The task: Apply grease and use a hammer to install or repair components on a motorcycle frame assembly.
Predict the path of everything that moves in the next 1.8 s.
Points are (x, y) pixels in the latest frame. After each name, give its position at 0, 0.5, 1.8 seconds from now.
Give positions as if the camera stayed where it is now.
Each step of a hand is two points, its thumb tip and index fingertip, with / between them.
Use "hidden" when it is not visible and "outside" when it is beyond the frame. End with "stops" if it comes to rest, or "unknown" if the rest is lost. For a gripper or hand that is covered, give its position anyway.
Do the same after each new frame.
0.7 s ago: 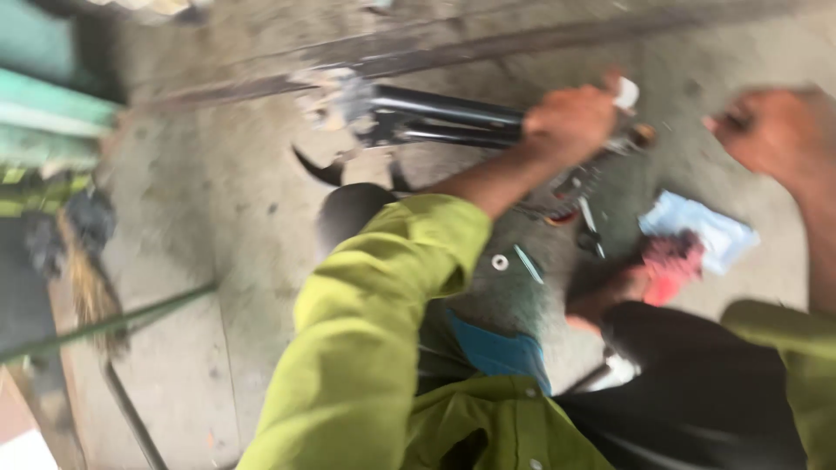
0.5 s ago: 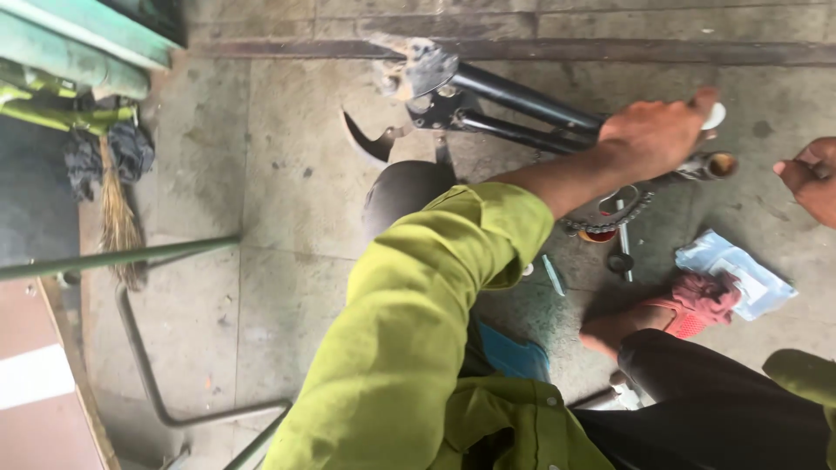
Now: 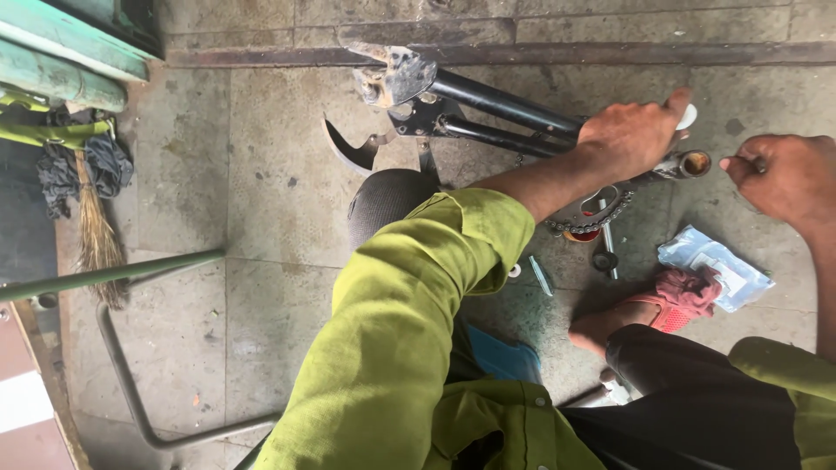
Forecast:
small thin metal pin: (759, 164) (728, 163) (725, 161)
right hand: (724, 163)/(745, 168) (726, 176)/(724, 162) (725, 177)/(719, 161)

